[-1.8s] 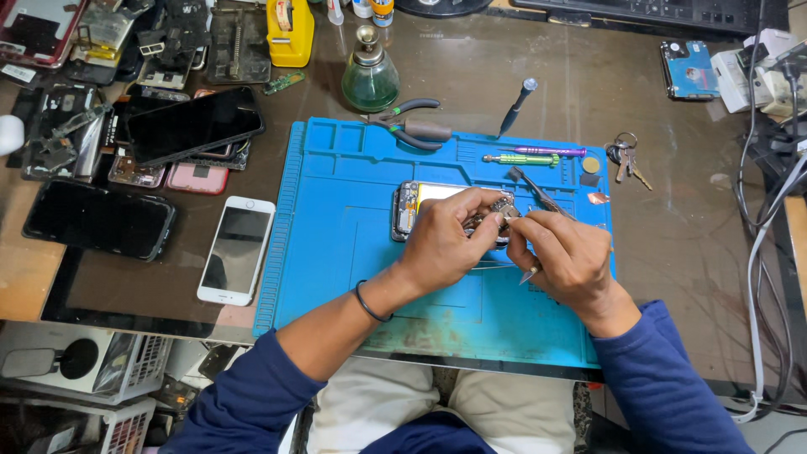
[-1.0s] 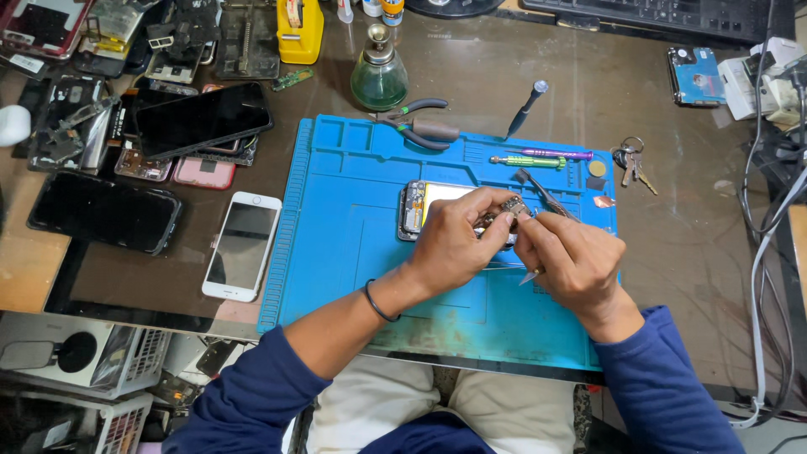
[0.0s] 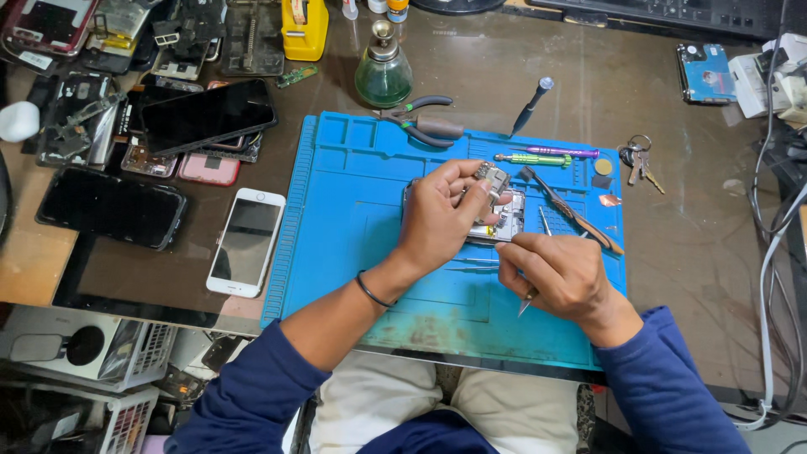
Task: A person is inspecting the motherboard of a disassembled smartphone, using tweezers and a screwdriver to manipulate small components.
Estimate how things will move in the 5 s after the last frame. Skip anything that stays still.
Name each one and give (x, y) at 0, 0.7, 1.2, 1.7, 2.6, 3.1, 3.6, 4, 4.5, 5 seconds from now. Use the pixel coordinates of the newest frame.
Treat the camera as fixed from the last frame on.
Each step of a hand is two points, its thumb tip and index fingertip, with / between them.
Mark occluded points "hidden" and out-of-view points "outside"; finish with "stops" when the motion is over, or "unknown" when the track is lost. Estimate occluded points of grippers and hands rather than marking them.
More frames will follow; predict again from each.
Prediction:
smartphone motherboard: (488, 182) (510, 204) (506, 200) (485, 174) (317, 86) (297, 86) (431, 114) (509, 129) (511, 153) (504, 154)
thin metal pry tool: (527, 299) (531, 265) (560, 247) (613, 223) (553, 198) (391, 157) (525, 166) (554, 186) (555, 182) (538, 182)
left hand: (481, 184)/(489, 168) (507, 214)/(518, 191) (498, 210)/(508, 171) (487, 187)/(485, 151) (324, 100)/(290, 61) (301, 100)/(268, 62) (423, 124)/(416, 95) (506, 126)/(496, 113) (515, 176)/(500, 129) (513, 186)/(490, 120)
right hand: (511, 248)/(501, 251) (526, 213)/(519, 214) (533, 210)/(526, 213) (576, 188)/(578, 185) (521, 194)/(523, 188) (380, 162)/(387, 153) (503, 170)/(496, 155) (588, 182)/(561, 162) (564, 185)/(559, 150) (559, 189)/(551, 180)

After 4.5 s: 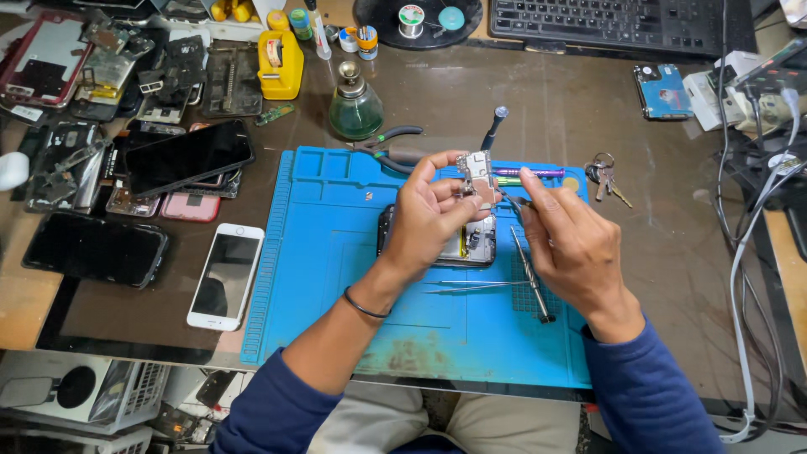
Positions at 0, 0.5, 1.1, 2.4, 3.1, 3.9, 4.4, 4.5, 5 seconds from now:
smartphone motherboard: (478, 178) (472, 179) (471, 179) (480, 194) stops
thin metal pry tool: (520, 204) (504, 205) (499, 198) (498, 217) (496, 218) (494, 219) hidden hidden hidden
left hand: (483, 200)/(467, 156) (482, 209)/(456, 148) (481, 211)/(452, 146) (487, 227)/(469, 155) (480, 229)/(464, 156) stops
right hand: (529, 206)/(520, 174) (523, 211)/(515, 203) (518, 213)/(504, 200) (522, 214)/(502, 212) (516, 218)/(501, 216) stops

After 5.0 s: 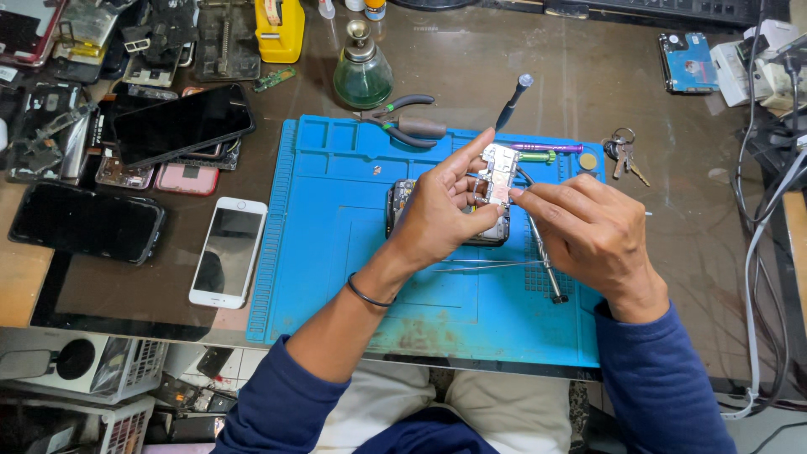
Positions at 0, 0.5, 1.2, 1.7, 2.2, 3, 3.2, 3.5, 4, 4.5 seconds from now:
smartphone motherboard: (498, 174) (499, 172) (504, 171) (503, 172) (506, 171) (493, 157) (490, 157) stops
thin metal pry tool: hidden hidden hidden hidden hidden (518, 172) (515, 171) (523, 183) (535, 203) (548, 224)
left hand: (496, 212)/(484, 134) (504, 212)/(491, 130) (517, 214)/(500, 127) (517, 216)/(499, 128) (519, 217)/(502, 126) (515, 199)/(481, 122) (511, 195)/(476, 124) (510, 195)/(473, 127) (511, 192)/(474, 128) (505, 190)/(468, 128)
right hand: (538, 199)/(516, 199) (539, 198)/(517, 197) (540, 198)/(521, 198) (539, 200)/(521, 199) (542, 198)/(522, 197) (536, 190)/(515, 176) (535, 189)/(514, 172) (532, 188)/(511, 175) (523, 192)/(507, 174) (517, 194)/(503, 175)

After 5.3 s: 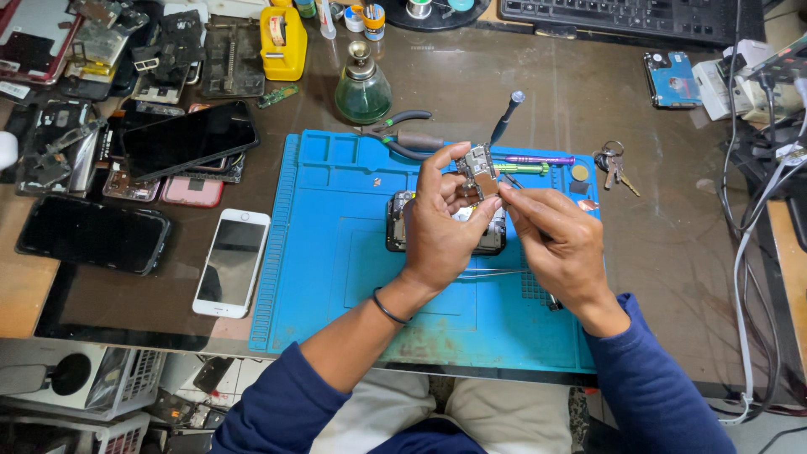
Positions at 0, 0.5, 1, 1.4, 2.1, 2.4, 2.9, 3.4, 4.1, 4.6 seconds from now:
thin metal pry tool: (543, 233) (544, 234) (544, 234) (544, 233) (543, 234) (544, 233) (545, 234) (545, 233) (533, 212) (512, 193)
left hand: (497, 201)/(461, 145) (498, 199)/(460, 145) (499, 199)/(459, 145) (499, 201)/(459, 146) (502, 201)/(459, 149) (502, 202)/(457, 151) (501, 201)/(457, 150) (501, 201)/(461, 146) (504, 202)/(464, 133) (502, 206)/(470, 131)

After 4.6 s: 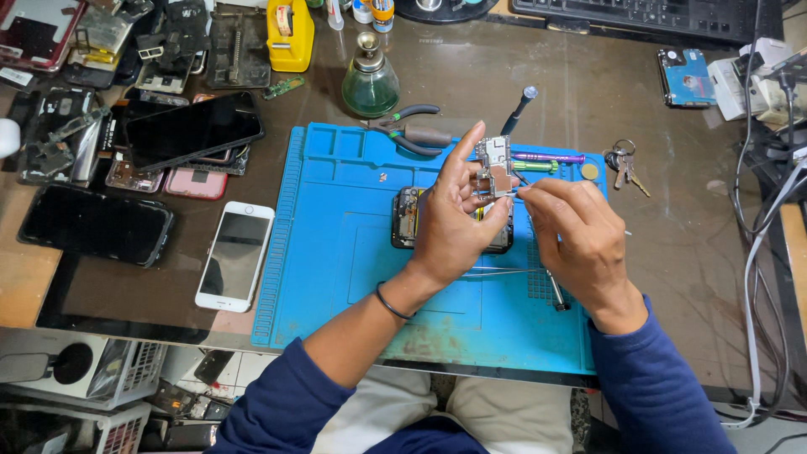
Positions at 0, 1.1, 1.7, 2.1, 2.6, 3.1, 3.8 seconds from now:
thin metal pry tool: (521, 190) hidden hidden hidden (563, 210) (568, 225) (558, 208)
left hand: (511, 203)/(480, 126) (512, 206)/(489, 131) (511, 206)/(484, 129) (512, 209)/(489, 131) (517, 211)/(496, 135) (516, 212)/(498, 138) (502, 203)/(475, 133)

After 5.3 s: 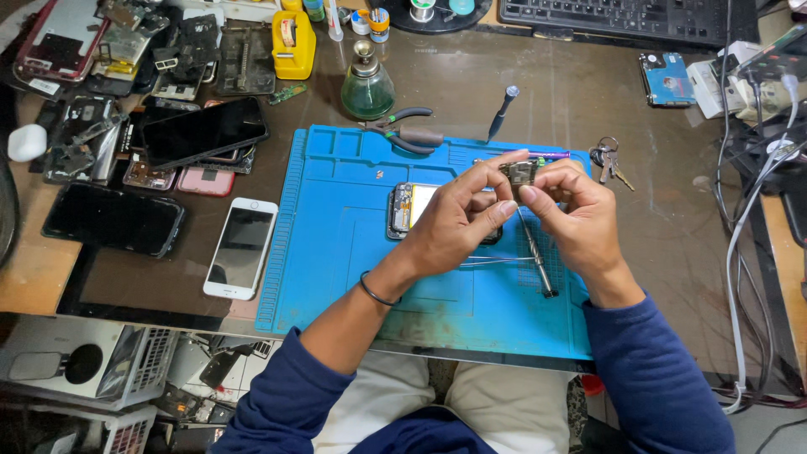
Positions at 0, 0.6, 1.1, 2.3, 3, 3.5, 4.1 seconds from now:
smartphone motherboard: (518, 175) (520, 171) (511, 169) (451, 170) stops
thin metal pry tool: hidden hidden hidden (516, 201) (490, 198) (491, 201) (495, 209)
left hand: (511, 203)/(507, 202) (378, 166)/(381, 169) (415, 171)/(421, 154) (474, 194)/(440, 146) stops
right hand: (526, 186)/(532, 187) (529, 179)/(536, 181) (521, 185)/(524, 184) (506, 199)/(501, 162) (493, 203)/(482, 189) (485, 202)/(475, 184) (485, 202)/(477, 192)

